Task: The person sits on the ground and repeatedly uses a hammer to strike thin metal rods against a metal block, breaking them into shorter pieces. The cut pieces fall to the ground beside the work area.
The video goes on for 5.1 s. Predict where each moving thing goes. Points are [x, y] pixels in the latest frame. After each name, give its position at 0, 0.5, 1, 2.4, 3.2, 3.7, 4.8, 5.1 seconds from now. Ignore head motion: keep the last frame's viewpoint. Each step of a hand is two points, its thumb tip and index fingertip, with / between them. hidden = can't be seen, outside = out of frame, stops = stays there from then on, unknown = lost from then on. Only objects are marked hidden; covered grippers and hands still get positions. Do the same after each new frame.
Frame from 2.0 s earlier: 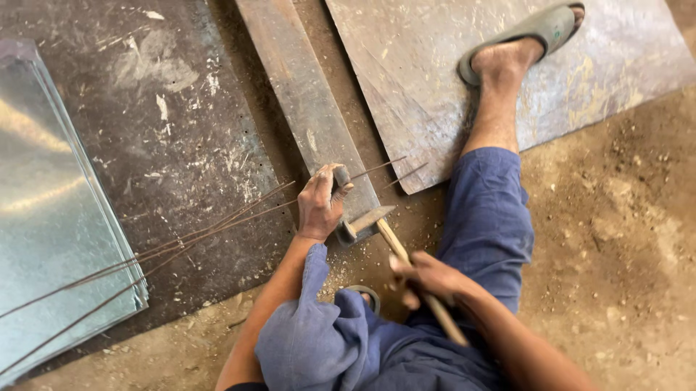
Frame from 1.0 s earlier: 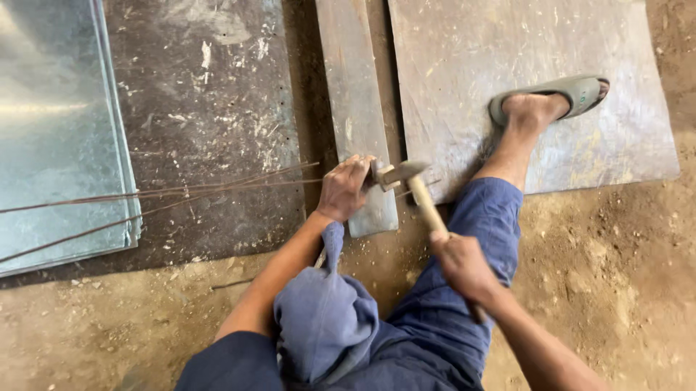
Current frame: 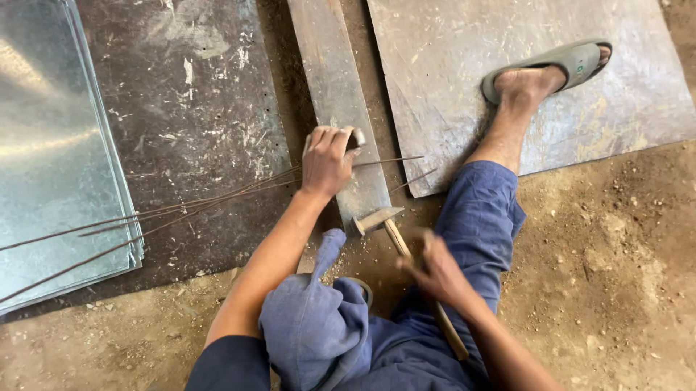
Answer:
short steel chisel: [353, 139] [347, 143] [347, 143] [347, 143] [347, 143] [350, 140] [352, 167] [355, 166]
thin rusty rod: [261, 189] [245, 204] [234, 196] [272, 189] [291, 184] [276, 191] [284, 189] [286, 188]
short straight rod piece: [414, 179] [414, 179] [414, 179] hidden [387, 165] [385, 165] [392, 165] [413, 170]
left hand: [360, 149]/[351, 128] [322, 189]/[313, 188] [324, 172]/[319, 172] [325, 172]/[319, 166] [339, 175]/[341, 169] [351, 154]/[347, 125] [367, 174]/[356, 152] [369, 174]/[357, 152]
right hand: [399, 258]/[415, 236] [379, 178]/[400, 180] [373, 180]/[375, 203] [410, 182]/[410, 182] [396, 162]/[394, 159] [396, 160]/[394, 163] [401, 164]/[402, 168] [427, 170]/[423, 174]

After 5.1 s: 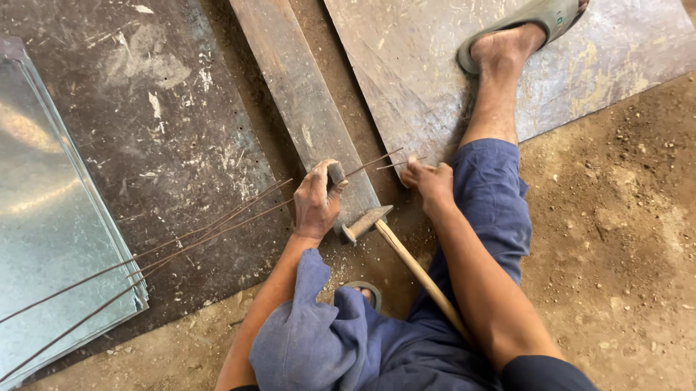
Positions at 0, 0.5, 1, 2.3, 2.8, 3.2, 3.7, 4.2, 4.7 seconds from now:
hammer with wooden handle: [409, 261] [421, 223] [584, 206] [409, 255] stops
short steel chisel: [335, 173] [342, 168] [345, 168] [330, 141] [328, 147] stops
thin rusty rod: [269, 210] [268, 210] [266, 210] [272, 200] [273, 215] [297, 172] [225, 225] [296, 190] [296, 190]
short straight rod piece: [396, 164] [402, 159] [402, 159] [402, 159] [402, 159] [402, 159] [402, 159] [402, 159] [403, 152]
short rusty rod piece: hidden hidden hidden hidden hidden hidden [429, 151] [302, 230] [265, 300]
left hand: [349, 179]/[332, 160] [345, 178]/[334, 157] [348, 175]/[337, 156] [335, 151]/[324, 131] [300, 201]/[293, 201] [303, 171]/[299, 177] [302, 183]/[302, 185] [268, 207]/[285, 211] [241, 311]/[226, 295]
right hand: [413, 158]/[410, 163] [419, 245]/[427, 249] [611, 186]/[573, 203] [401, 238]/[412, 211] [361, 188]/[383, 185] [362, 160]/[365, 186] [417, 149]/[422, 165] [343, 196]/[339, 182] [403, 186]/[395, 180]

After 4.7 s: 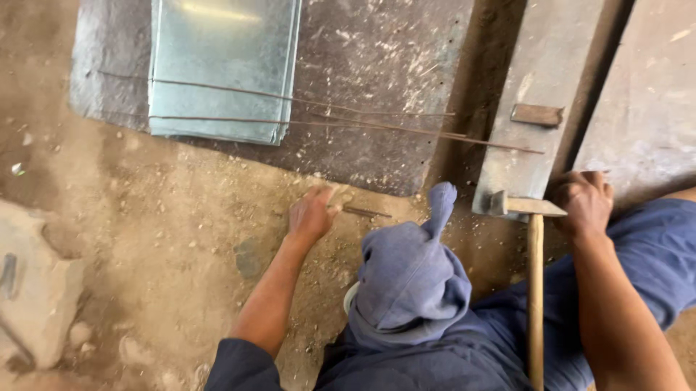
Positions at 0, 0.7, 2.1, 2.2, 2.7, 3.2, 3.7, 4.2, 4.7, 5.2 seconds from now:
hammer with wooden handle: [535, 272] [535, 272] [535, 272] [535, 272] [535, 272] [535, 272] [535, 272] [535, 272] [628, 250] outside
short steel chisel: [536, 114] [536, 114] [536, 114] [536, 114] [550, 108] [531, 152] [527, 155] [537, 151] [545, 148] [551, 146]
thin rusty rod: [430, 133] [414, 132] [468, 169] [474, 161] [451, 155] [428, 149] [430, 151] [435, 148] [444, 141] [453, 140]
short straight rod piece: [593, 174] [623, 221] [549, 174] [536, 171] [542, 169] [547, 166] [554, 168] [617, 184] stops
left hand: [339, 206]/[335, 185] [418, 137]/[417, 133] [492, 175]/[496, 170] [493, 166]/[498, 157] [537, 128]/[545, 110] [542, 168]/[543, 137] [536, 167]/[534, 137] [547, 166]/[543, 135] [546, 158]/[545, 129] [548, 158]/[551, 129]
right hand: [555, 206]/[553, 195] [631, 217]/[624, 222] [595, 175]/[585, 172] [590, 173]/[582, 170] [589, 165]/[585, 168] [590, 170]/[585, 169] [590, 170]/[581, 169] [544, 247]/[516, 270] [603, 255]/[594, 266] outside/[677, 299]

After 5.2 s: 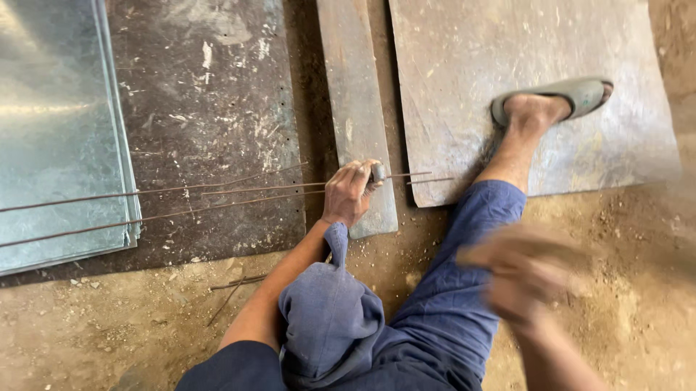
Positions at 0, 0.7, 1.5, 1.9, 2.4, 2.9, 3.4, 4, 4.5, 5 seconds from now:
hammer with wooden handle: [555, 256] [435, 238] [417, 274] stops
short steel chisel: [376, 172] [376, 175] [359, 150] stops
thin rusty rod: [313, 184] [310, 182] [334, 187] [338, 168] [298, 201] [248, 205] [336, 183] [327, 182] [313, 163] [352, 194]
short straight rod piece: [430, 181] [430, 181] [430, 181] [430, 181] [430, 181] [430, 181] [415, 187] [435, 169] [385, 191] [385, 181]
short rusty rod piece: hidden hidden hidden hidden [350, 205] [248, 264] hidden hidden hidden hidden
left hand: [379, 181]/[372, 160] [379, 183]/[373, 162] [332, 178]/[326, 172] [331, 171]/[327, 177] [280, 198]/[285, 200] [219, 212]/[218, 208] [321, 194]/[328, 181] [316, 191]/[312, 188] [284, 187]/[281, 184] [345, 195]/[343, 193]
right hand: [479, 231]/[476, 252] [439, 253]/[438, 279] [373, 191]/[392, 195] [403, 168]/[400, 178] [366, 203]/[375, 208] [273, 262]/[270, 250] [426, 191]/[427, 191] [430, 176]/[428, 169] [405, 180]/[400, 182] [395, 176]/[390, 175]

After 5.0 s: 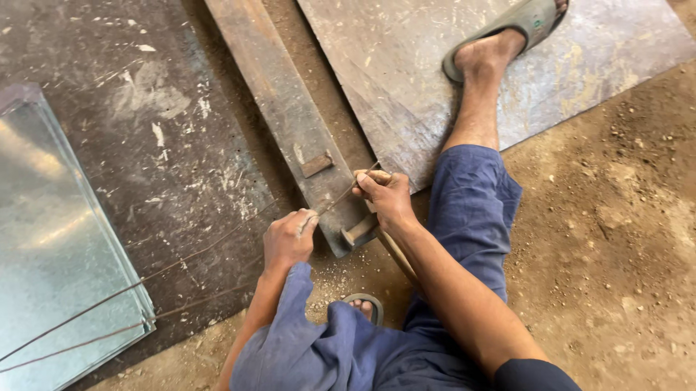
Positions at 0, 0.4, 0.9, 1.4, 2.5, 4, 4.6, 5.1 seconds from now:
hammer with wooden handle: [405, 266] [405, 266] [405, 266] [405, 266] [405, 266] [396, 216] [408, 232] [398, 267]
short steel chisel: [316, 164] [316, 164] [316, 164] [322, 162] [327, 193] [337, 183] [343, 181] [319, 156]
thin rusty rod: [322, 211] [322, 212] [322, 211] [332, 201] [320, 203] [315, 201] [317, 199] [331, 191]
short straight rod piece: [357, 182] [354, 183] [353, 182] [358, 184] [378, 181] [397, 155] stops
left hand: [313, 215]/[312, 213] [314, 218]/[313, 214] [315, 220]/[314, 215] [326, 175]/[313, 152] [339, 199]/[323, 181] [343, 195]/[329, 174] [339, 187]/[333, 167] [330, 166]/[315, 151]
right hand: [358, 177]/[355, 177] [357, 176]/[354, 178] [358, 175]/[355, 176] [376, 168]/[375, 169] [395, 168]/[393, 173] [405, 215]/[421, 235] [428, 237]/[437, 264] [383, 205]/[401, 212]

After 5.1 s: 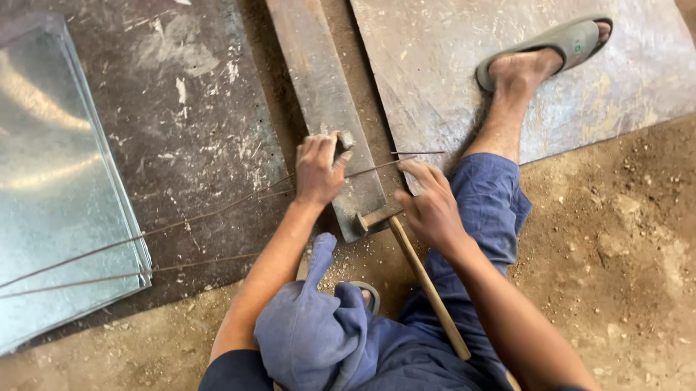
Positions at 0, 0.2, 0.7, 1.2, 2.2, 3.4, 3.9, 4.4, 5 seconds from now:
short steel chisel: [343, 141] [343, 143] [338, 146] [338, 146] [338, 146] [338, 146] [338, 146] [346, 145] [334, 173]
thin rusty rod: [348, 177] [341, 179] [331, 185] [308, 185] [175, 255] [356, 193] [342, 208] [364, 186] [363, 185]
short straight rod piece: [419, 153] [419, 153] [419, 153] [419, 153] [419, 153] [366, 164] [361, 186] [396, 172] [393, 175]
short rusty rod piece: hidden hidden hidden [333, 162] [296, 240] hidden hidden hidden hidden
left hand: [352, 152]/[340, 135] [341, 156]/[334, 136] [326, 189]/[318, 193] [304, 191]/[304, 192] [162, 256]/[168, 246] [356, 190]/[358, 178] [355, 195]/[359, 186] [349, 157]/[342, 136] [347, 182]/[337, 162]
right hand: [401, 199]/[417, 208] [377, 177]/[378, 179] [382, 170]/[399, 181] [342, 164]/[349, 182] [292, 240]/[291, 238] [363, 173]/[362, 170] [368, 175]/[367, 178] [402, 169]/[400, 176] [397, 172]/[396, 178]

